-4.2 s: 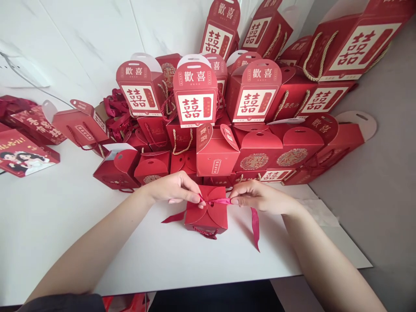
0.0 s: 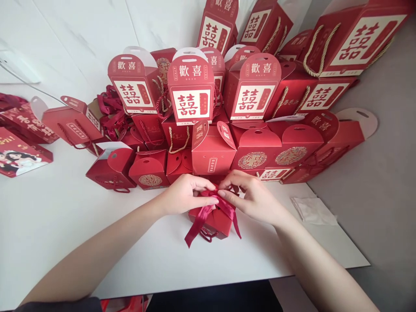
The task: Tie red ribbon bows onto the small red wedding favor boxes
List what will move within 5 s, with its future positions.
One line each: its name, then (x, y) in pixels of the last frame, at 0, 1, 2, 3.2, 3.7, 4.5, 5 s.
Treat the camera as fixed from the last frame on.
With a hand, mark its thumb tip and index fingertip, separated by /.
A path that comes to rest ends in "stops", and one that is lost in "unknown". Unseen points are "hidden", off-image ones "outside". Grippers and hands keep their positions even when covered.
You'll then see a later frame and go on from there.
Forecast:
red petal-top favor box: (213, 218) (213, 214) (213, 215) (213, 213) (212, 209) stops
left hand: (220, 203)/(218, 200) (218, 202)/(204, 192) (211, 194)/(209, 201) (205, 194)/(208, 199) (201, 184)/(187, 199) (200, 202)/(194, 205) (191, 205)/(207, 206)
right hand: (222, 192)/(221, 195) (222, 202)/(217, 205) (218, 196)/(213, 196) (219, 201)/(222, 200) (220, 199)/(222, 202) (227, 195)/(234, 203) (229, 189)/(236, 196)

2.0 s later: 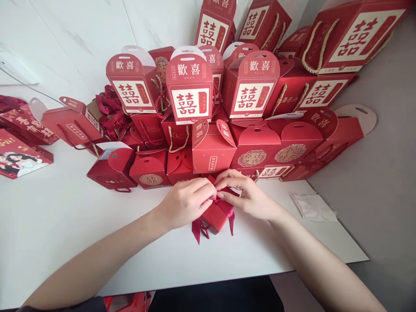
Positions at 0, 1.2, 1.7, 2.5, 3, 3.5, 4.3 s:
red petal-top favor box: (214, 212) (214, 211) (212, 207) (213, 206) (213, 206) (211, 205) (207, 207)
left hand: (211, 193)/(210, 199) (205, 193)/(209, 197) (201, 182)/(187, 197) (200, 200)/(195, 203) (191, 203)/(208, 204) (192, 210)/(191, 203) (198, 194)/(200, 199)
right hand: (219, 194)/(214, 194) (219, 199)/(222, 198) (220, 197)/(223, 200) (228, 193)/(234, 201) (229, 187)/(236, 194) (223, 188)/(225, 191) (224, 194)/(232, 195)

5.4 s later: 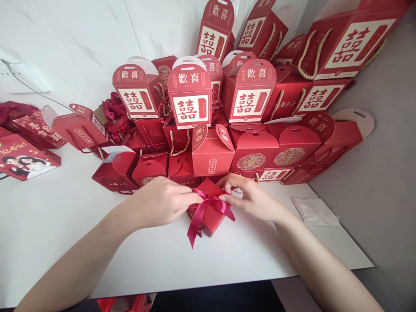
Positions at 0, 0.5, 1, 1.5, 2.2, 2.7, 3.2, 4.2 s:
red satin ribbon: (209, 200) (209, 199) (204, 201) (207, 200) (207, 205) (208, 204) (207, 204) (199, 209)
left hand: (188, 196)/(198, 201) (192, 194)/(190, 199) (209, 216)/(186, 200) (203, 215)/(187, 200) (202, 224)/(191, 201) (203, 225)/(191, 200) (202, 223)/(186, 203) (198, 209)/(185, 207)
right hand: (222, 197)/(233, 198) (222, 194)/(232, 196) (220, 202)/(230, 208) (232, 204)/(253, 215) (221, 191)/(229, 198) (222, 200)/(227, 211) (222, 198)/(232, 209) (204, 206)/(204, 204)

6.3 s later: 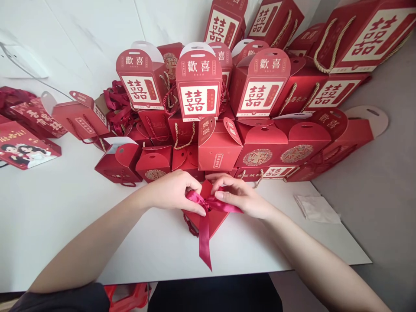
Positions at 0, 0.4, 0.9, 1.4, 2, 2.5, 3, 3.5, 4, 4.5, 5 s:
red petal-top favor box: (207, 212) (208, 210) (213, 209) (213, 207) (214, 209) (213, 208) (212, 208) (210, 209) (218, 214) (219, 215) (211, 211)
left hand: (207, 216)/(185, 200) (199, 208)/(182, 196) (214, 204)/(190, 199) (215, 214)/(187, 195) (212, 217)/(189, 194) (212, 218)/(188, 195) (211, 218)/(184, 197) (208, 216)/(180, 198) (208, 199)/(198, 176) (210, 204)/(202, 194) (204, 196)/(178, 200)
right hand: (216, 196)/(217, 196) (219, 203)/(231, 200) (229, 194)/(224, 188) (227, 188)/(223, 191) (225, 198)/(231, 196) (232, 194)/(226, 191) (227, 197)/(240, 206) (226, 196)/(242, 204) (238, 177)/(241, 187) (232, 208)/(238, 209) (234, 206)/(230, 208)

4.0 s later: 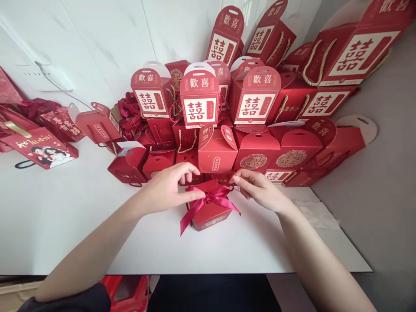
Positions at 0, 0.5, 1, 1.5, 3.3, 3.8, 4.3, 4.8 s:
red petal-top favor box: (210, 207) (211, 209) (205, 205) (199, 205) (9, 161) stops
red satin ribbon: (209, 198) (211, 199) (204, 197) (194, 196) outside stops
left hand: (205, 198)/(198, 177) (207, 202)/(201, 194) (203, 196)/(179, 199) (198, 193)/(184, 195) (114, 161)/(114, 160) (120, 126)/(124, 130) unknown
right hand: (234, 179)/(237, 189) (227, 207)/(232, 208) (228, 204)/(225, 207) (243, 250)/(238, 246) (219, 232)/(217, 228) (218, 230)/(216, 226) (217, 227)/(216, 224) (195, 172)/(182, 170)

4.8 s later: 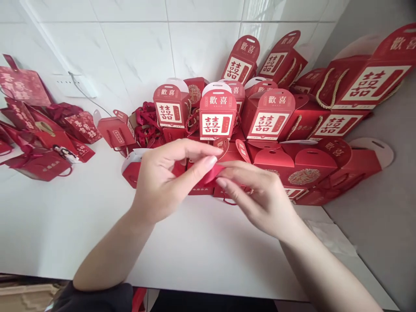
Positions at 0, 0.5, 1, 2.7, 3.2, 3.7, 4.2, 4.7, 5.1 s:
red satin ribbon: (211, 172) (242, 173) (256, 176) hidden (301, 204) (286, 210) (258, 239) (251, 240) (251, 237)
red favor box with arched handles: (231, 154) (231, 154) (231, 154) (231, 154) (235, 160) (230, 192) (223, 205) stops
left hand: (214, 159)/(220, 151) (239, 190)/(235, 189) (242, 208)/(232, 211) (157, 151)/(154, 154) (220, 155)/(207, 165) (190, 168)/(184, 180) (208, 195)/(213, 192) (211, 200)/(220, 196) (212, 199)/(221, 197)
right hand: (219, 184)/(205, 180) (248, 159)/(248, 150) (286, 134)/(263, 142) unknown

